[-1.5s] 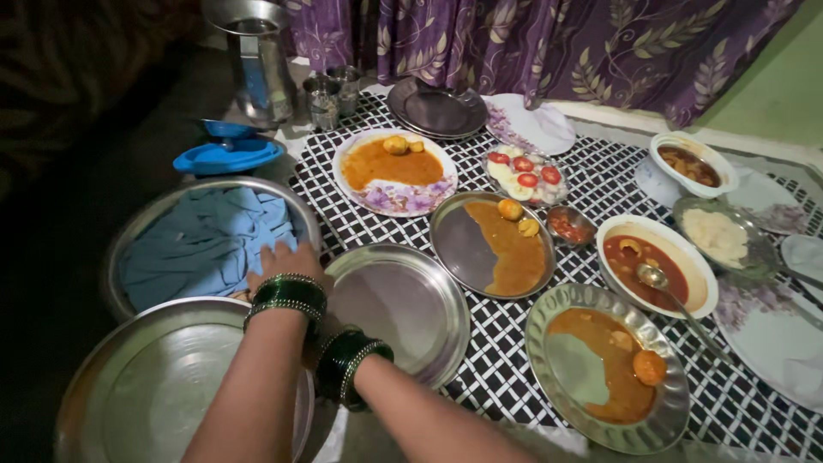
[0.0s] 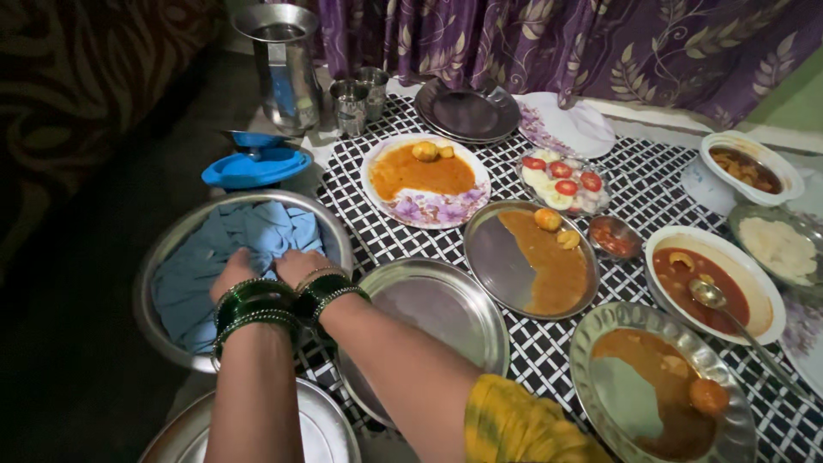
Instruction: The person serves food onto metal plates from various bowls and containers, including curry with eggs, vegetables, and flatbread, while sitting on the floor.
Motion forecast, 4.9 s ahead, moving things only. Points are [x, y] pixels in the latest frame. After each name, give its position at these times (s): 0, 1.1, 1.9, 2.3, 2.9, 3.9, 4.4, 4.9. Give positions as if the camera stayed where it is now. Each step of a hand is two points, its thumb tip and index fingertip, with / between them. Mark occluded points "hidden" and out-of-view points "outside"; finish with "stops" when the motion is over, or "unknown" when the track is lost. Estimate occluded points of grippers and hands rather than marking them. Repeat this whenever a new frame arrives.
blue cloth: [231, 264] [235, 256] [232, 253] [254, 259] [270, 258] [232, 259] [250, 260] [250, 260]
left hand: [246, 251]/[250, 256] [237, 260]/[227, 253] [240, 255]/[246, 254] [250, 230]/[251, 220] [215, 235]/[190, 230] [275, 226]/[219, 192] [306, 288]/[306, 265] [270, 300]/[258, 289]
right hand: [281, 278]/[278, 266] [288, 307]/[274, 291] [305, 289]/[284, 271] [318, 294]/[315, 287] [365, 289]/[364, 284] [308, 324]/[304, 310] [319, 304]/[333, 281] [305, 311]/[343, 265]

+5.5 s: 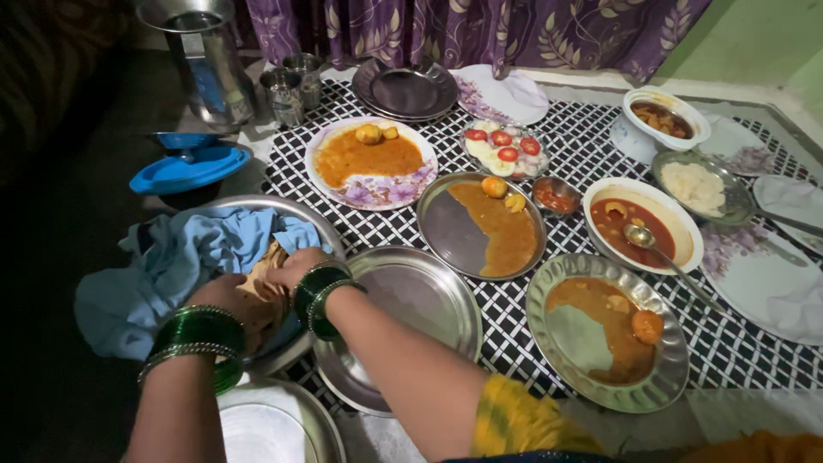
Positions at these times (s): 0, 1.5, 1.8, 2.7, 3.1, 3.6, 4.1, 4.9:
stack of flatbreads: [264, 289] [259, 278] [252, 273] [266, 273] [316, 234] [422, 214] [426, 292] [421, 306]
left hand: [277, 303]/[240, 282] [252, 297]/[226, 295] [247, 298]/[220, 293] [245, 270]/[230, 267] [283, 218]/[287, 218] [329, 209]/[348, 200] [359, 279]/[357, 250] [282, 262]/[238, 250]
right hand: [266, 281]/[289, 281] [287, 291]/[294, 280] [290, 275]/[292, 274] [267, 263]/[284, 276] [320, 211]/[324, 216] [419, 193]/[408, 180] [432, 273]/[427, 256] [437, 290]/[438, 258]

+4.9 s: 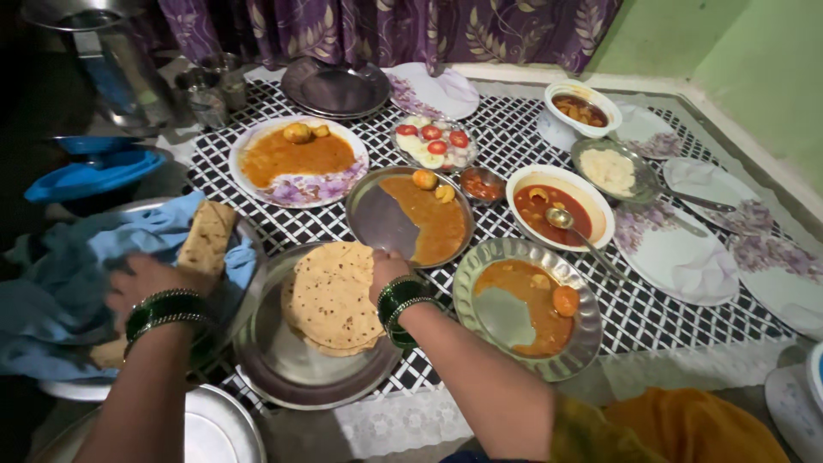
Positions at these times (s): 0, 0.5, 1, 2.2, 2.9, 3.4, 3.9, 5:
blue cloth: [90, 277] [90, 277] [90, 277] [79, 281] [123, 258] [136, 258] [124, 275] [129, 278]
stack of flatbreads: [337, 297] [304, 291] [304, 291] [304, 291] [304, 291] [304, 291] [317, 306] [330, 332]
single flatbread: [206, 240] [173, 239] [224, 235] [187, 283] [173, 278] [160, 268] stops
left hand: [208, 269]/[157, 261] [160, 266]/[145, 244] [219, 260]/[229, 247] [62, 310]/[15, 327] [157, 273]/[87, 260] [212, 265]/[195, 248] [225, 300]/[201, 277] [202, 281]/[201, 273]
right hand: [378, 284]/[377, 252] [321, 254]/[310, 242] [232, 221]/[232, 230] [219, 273]/[229, 229] [209, 313]/[199, 284] [239, 291]/[233, 285] [314, 316]/[320, 264] [320, 313]/[329, 269]

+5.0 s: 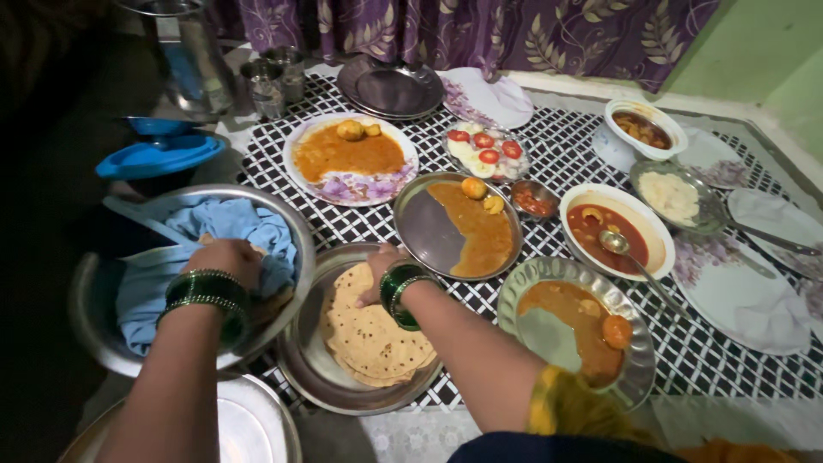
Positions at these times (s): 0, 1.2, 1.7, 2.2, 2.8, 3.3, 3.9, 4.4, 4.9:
large steel cover plate: [225, 424] [225, 424] [225, 424] [208, 442] outside [161, 319] [195, 287] [219, 280] [219, 280]
stack of flatbreads: [377, 328] [218, 324] [260, 304] [260, 304] [260, 304] hidden hidden hidden hidden
left hand: [255, 262]/[254, 254] [146, 243]/[142, 229] [141, 300]/[86, 304] [128, 330]/[89, 323] [100, 302]/[81, 283] [170, 218]/[151, 173] [311, 288]/[257, 245] [353, 349]/[335, 323] [353, 371]/[338, 344]
right hand: [362, 307]/[373, 264] [246, 282]/[243, 231] [215, 344]/[202, 324] [216, 374]/[193, 344] [200, 379]/[195, 350] [267, 255]/[263, 250] [342, 269]/[349, 257] [453, 316]/[450, 297] [495, 340]/[492, 326]

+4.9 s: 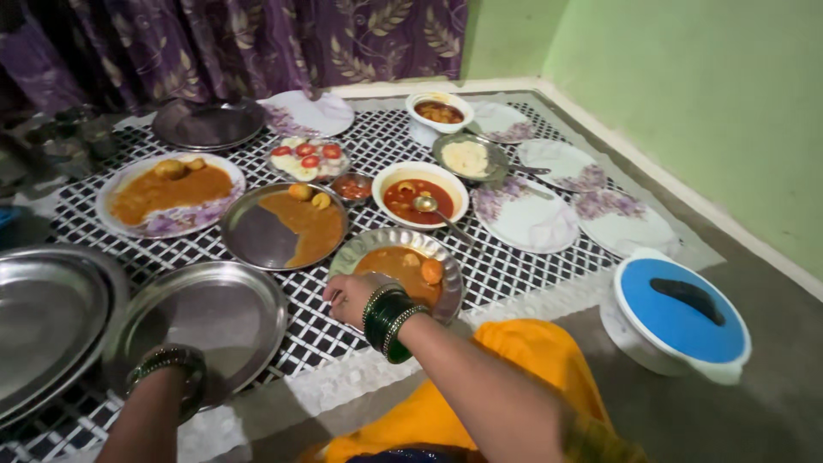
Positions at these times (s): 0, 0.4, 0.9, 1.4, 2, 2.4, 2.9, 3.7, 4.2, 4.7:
blue casserole lid with black handle: [682, 309] [682, 309] [682, 309] [679, 312] [658, 311] [655, 261] [590, 248] [555, 269] [542, 268] [540, 271]
white casserole container: [662, 332] [662, 332] [662, 332] [662, 332] [656, 330] [645, 337] [663, 328] [654, 328] [657, 322] [648, 286]
left hand: [207, 382]/[194, 364] [330, 284]/[318, 248] [537, 277]/[533, 232] [619, 308]/[579, 277] [603, 326]/[597, 329] [582, 323]/[554, 316] [564, 266]/[557, 258] [569, 298]/[574, 284] [570, 290]/[574, 276] [438, 270]/[448, 259]
right hand: [331, 309]/[329, 298] [413, 270]/[408, 261] [573, 268]/[585, 242] [627, 296]/[642, 275] [637, 307]/[653, 294] [645, 261]/[657, 246] [592, 258]/[608, 244] [589, 332]/[599, 300] [635, 324]/[648, 285] [662, 287]/[661, 250]

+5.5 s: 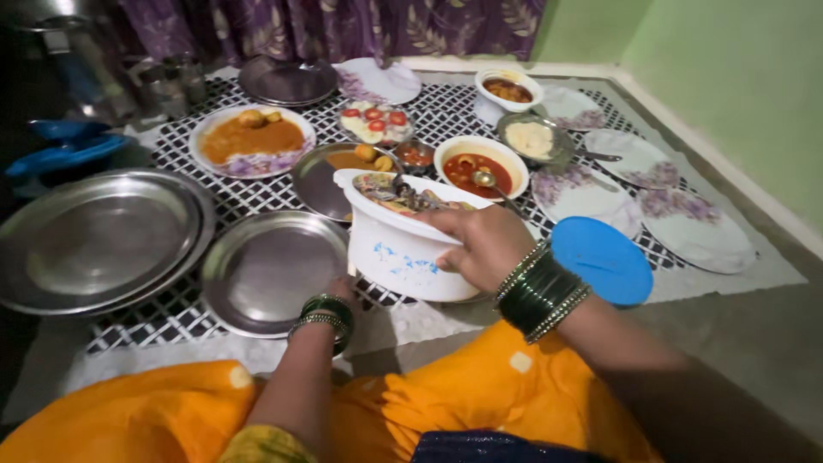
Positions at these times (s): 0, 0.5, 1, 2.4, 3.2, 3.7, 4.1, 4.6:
white casserole container: [414, 238] [366, 242] [403, 324] [406, 363] [410, 363] [406, 360] [403, 364] [409, 359]
yellow floral cloth: [411, 199] [363, 230] [407, 324] [432, 364] [417, 359] [433, 349] [422, 362] [437, 338]
left hand: [360, 302]/[348, 286] [289, 251]/[322, 248] [308, 279]/[326, 276] [335, 279]/[352, 283] [339, 279]/[356, 285] [337, 278]/[351, 279] [335, 284]/[351, 287] [351, 289]/[366, 260]
right hand: [442, 267]/[419, 217] [393, 302]/[359, 277] [409, 315]/[396, 274] [441, 310]/[419, 296] [421, 335]/[390, 340] [520, 261]/[523, 264] [419, 333]/[405, 297] [483, 254]/[480, 256]

